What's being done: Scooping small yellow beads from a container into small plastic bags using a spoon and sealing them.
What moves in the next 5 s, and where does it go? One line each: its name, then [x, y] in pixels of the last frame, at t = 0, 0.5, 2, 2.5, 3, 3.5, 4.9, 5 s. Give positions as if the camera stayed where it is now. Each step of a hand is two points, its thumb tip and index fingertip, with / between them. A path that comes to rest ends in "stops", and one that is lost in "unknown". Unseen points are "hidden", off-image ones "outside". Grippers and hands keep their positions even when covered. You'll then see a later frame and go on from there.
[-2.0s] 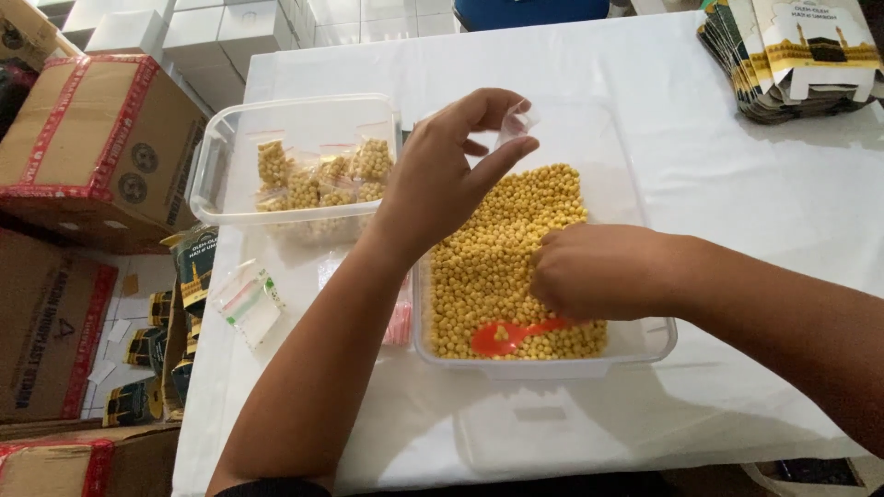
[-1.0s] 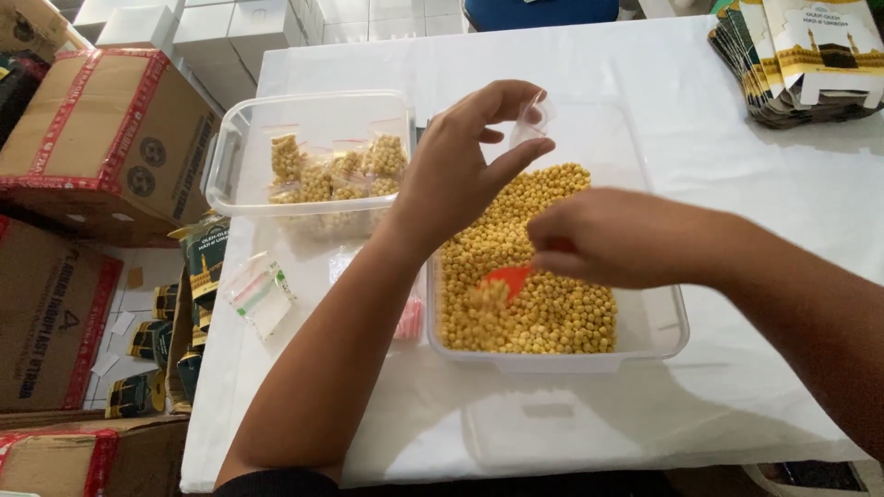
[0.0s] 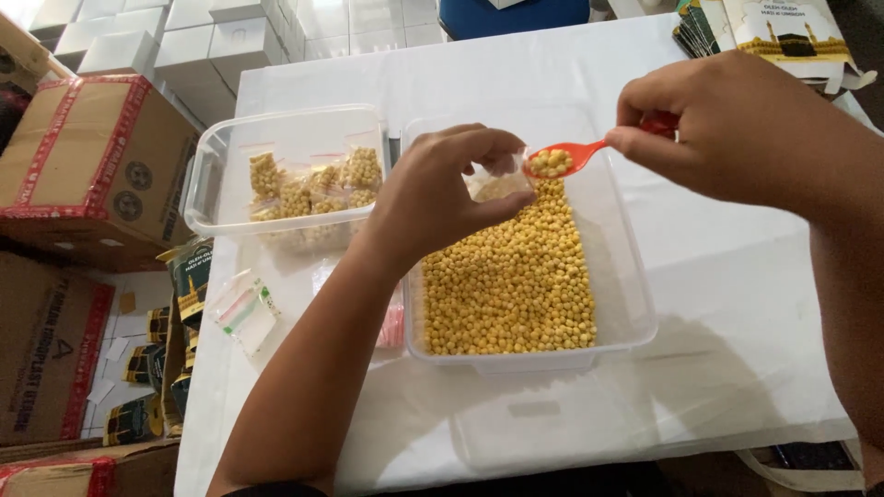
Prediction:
red plastic spoon: [591, 148] [571, 168] [549, 177] [551, 174] [604, 144] [489, 303] [598, 148] [595, 152]
small clear zip bag: [497, 182] [497, 192] [498, 191] [491, 189] [503, 170] [498, 149] [507, 187] [506, 185]
left hand: [531, 195]/[519, 162] [538, 209]/[527, 178] [540, 220]/[528, 179] [539, 213]/[520, 175] [533, 192]/[505, 165] [525, 173]/[508, 142] [541, 215]/[519, 167] [542, 216]/[517, 170]
right hand: [614, 140]/[645, 157] [592, 156]/[629, 168] [592, 161]/[637, 188] [613, 153]/[648, 198] [626, 133]/[689, 150] [542, 283]/[505, 304] [632, 137]/[629, 150] [624, 143]/[624, 155]

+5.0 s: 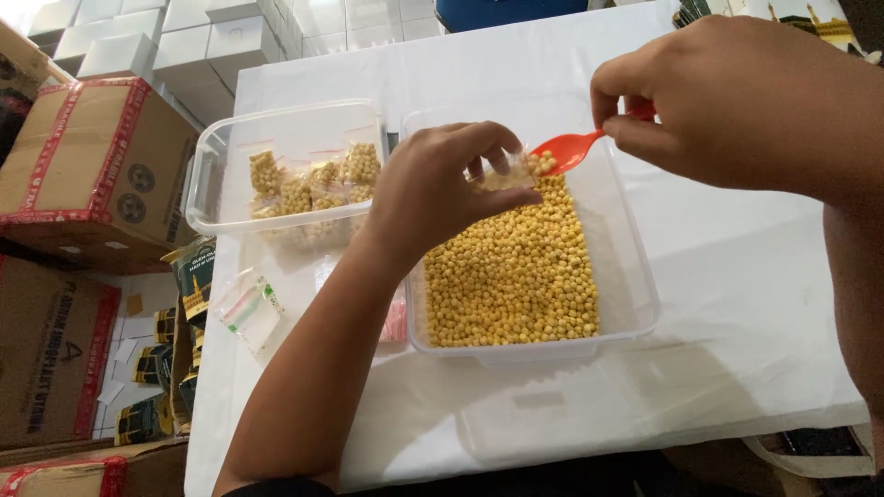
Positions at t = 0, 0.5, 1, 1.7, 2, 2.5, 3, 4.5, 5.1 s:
red plastic spoon: [591, 138] [577, 143] [506, 268] [553, 213] [598, 174] [591, 135] [583, 136] [581, 134] [610, 110]
small clear zip bag: [503, 174] [503, 180] [487, 138] [475, 139] [482, 149] [492, 168] [494, 168] stops
left hand: [539, 204]/[514, 158] [541, 208]/[513, 165] [516, 145]/[493, 115] [516, 152]/[494, 111] [527, 170]/[503, 127] [536, 194]/[512, 147] [533, 195]/[509, 147] [534, 197]/[509, 149] [530, 175]/[495, 150]
right hand: [621, 127]/[621, 140] [639, 124]/[657, 144] [534, 240]/[534, 260] [568, 209]/[582, 218] [622, 168]/[625, 173] [614, 126]/[619, 139] [608, 125]/[613, 136] [605, 122]/[626, 137] [637, 105]/[660, 110]

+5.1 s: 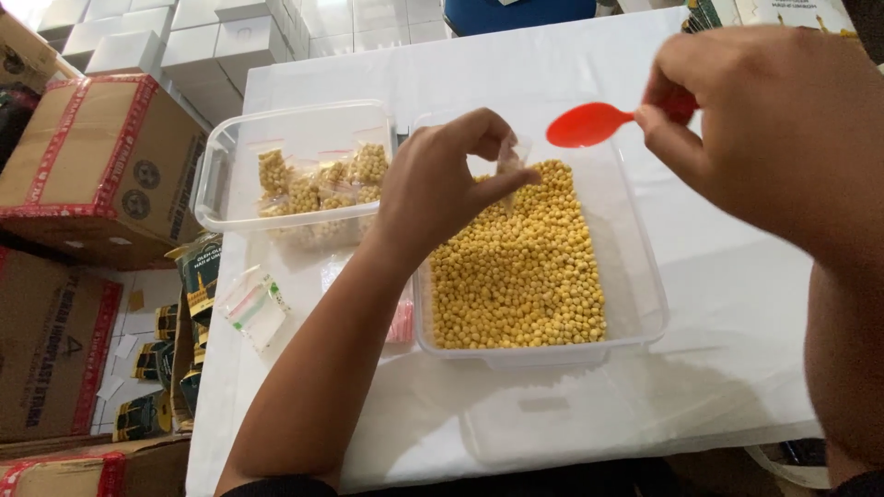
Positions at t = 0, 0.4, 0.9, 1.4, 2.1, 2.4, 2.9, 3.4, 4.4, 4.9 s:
red plastic spoon: [624, 117] [514, 296] [520, 283] stops
small clear zip bag: [510, 168] [506, 147] [498, 162] [512, 145] [515, 147] [520, 159] [519, 169] [507, 142] [333, 162] [333, 162]
left hand: [541, 180]/[506, 154] [539, 162]/[491, 138] [536, 171]/[494, 149] [503, 121]/[491, 135] [500, 123]/[494, 135] [515, 131]/[497, 148] [513, 142]/[500, 154] [501, 122]/[489, 120] [294, 95]/[267, 113] [347, 293]/[342, 278]
right hand: [651, 113]/[673, 118] [524, 285]/[549, 289] [518, 154]/[514, 162] [528, 128]/[536, 133] [531, 121]/[540, 129] [519, 131]/[525, 135] [521, 147]/[534, 151] [536, 124]/[551, 130] [488, 157]/[512, 176] [493, 158]/[512, 171]

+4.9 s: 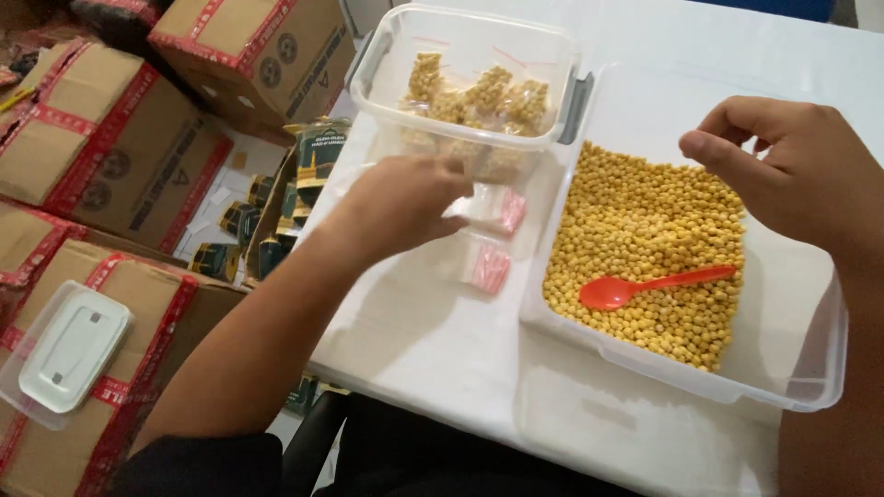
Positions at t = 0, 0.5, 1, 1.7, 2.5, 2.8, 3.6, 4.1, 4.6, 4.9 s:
red plastic spoon: [644, 286] [644, 286] [644, 286] [644, 286] [644, 286] [644, 286] [644, 286] [644, 286] [643, 288] [634, 269]
small clear zip bag: hidden [465, 194] [809, 74] [753, 107] [766, 101] [771, 115] [782, 108] [767, 118] [731, 124] [727, 128]
left hand: [464, 222]/[463, 206] [451, 197]/[439, 200] [758, 82]/[785, 80] [757, 46]/[726, 55] [770, 91]/[756, 121] [797, 92]/[761, 106] [751, 136]/[865, 36] [786, 124]/[799, 90] [749, 161]/[755, 104] [746, 161]/[747, 108]
right hand: [690, 138]/[700, 162] [704, 135]/[716, 150] [789, 105]/[828, 70] [771, 117]/[767, 131] [762, 104]/[773, 128] [789, 102]/[744, 119] [795, 117]/[797, 130] [752, 109]/[798, 134] [671, 273]/[661, 286] [672, 267]/[690, 292]

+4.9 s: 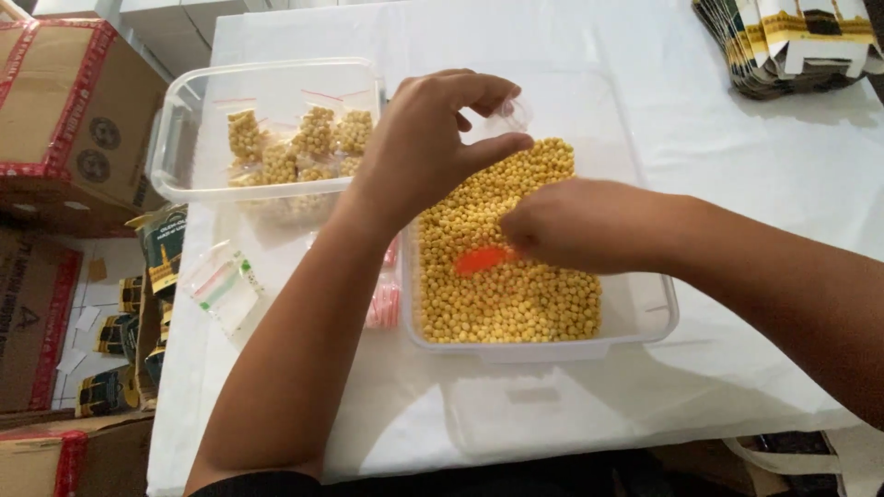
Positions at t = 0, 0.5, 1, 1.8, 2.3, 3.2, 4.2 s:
red plastic spoon: [500, 255] [496, 254] [590, 166] [603, 120] [606, 104] [542, 224] [600, 111]
small clear zip bag: [508, 119] [507, 112] [509, 129] [503, 149] [504, 139] [506, 107] [505, 143]
left hand: [532, 143]/[517, 96] [532, 140]/[515, 83] [534, 147]/[532, 114] [535, 165]/[535, 130] [534, 155]/[531, 124] [528, 124]/[533, 86] [535, 160]/[541, 118]
right hand: [523, 247]/[545, 263] [513, 239]/[523, 256] [612, 160]/[612, 168] [628, 109]/[637, 117] [638, 88]/[679, 107] [559, 214]/[576, 229] [641, 94]/[646, 110]

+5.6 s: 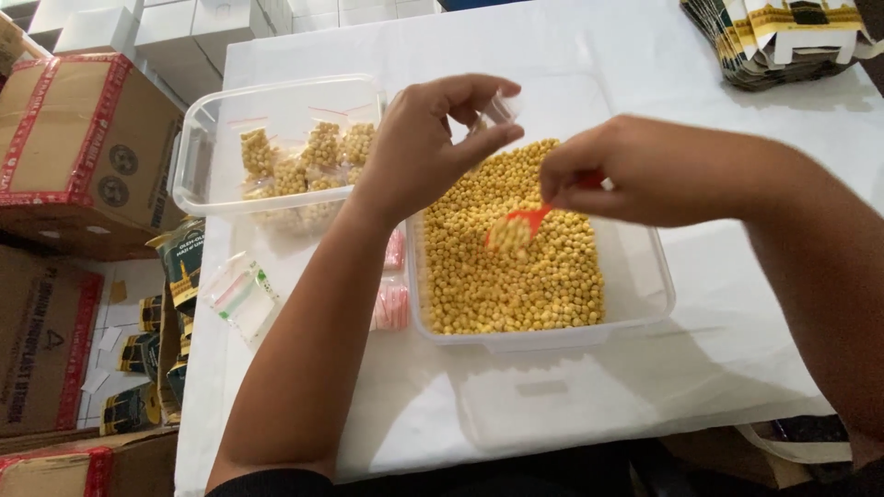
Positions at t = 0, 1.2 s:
red plastic spoon: [539, 214] [591, 121]
small clear zip bag: [493, 116] [492, 153]
left hand: [522, 131]/[519, 95] [527, 167]/[533, 128]
right hand: [561, 202]/[558, 215] [615, 111]/[622, 121]

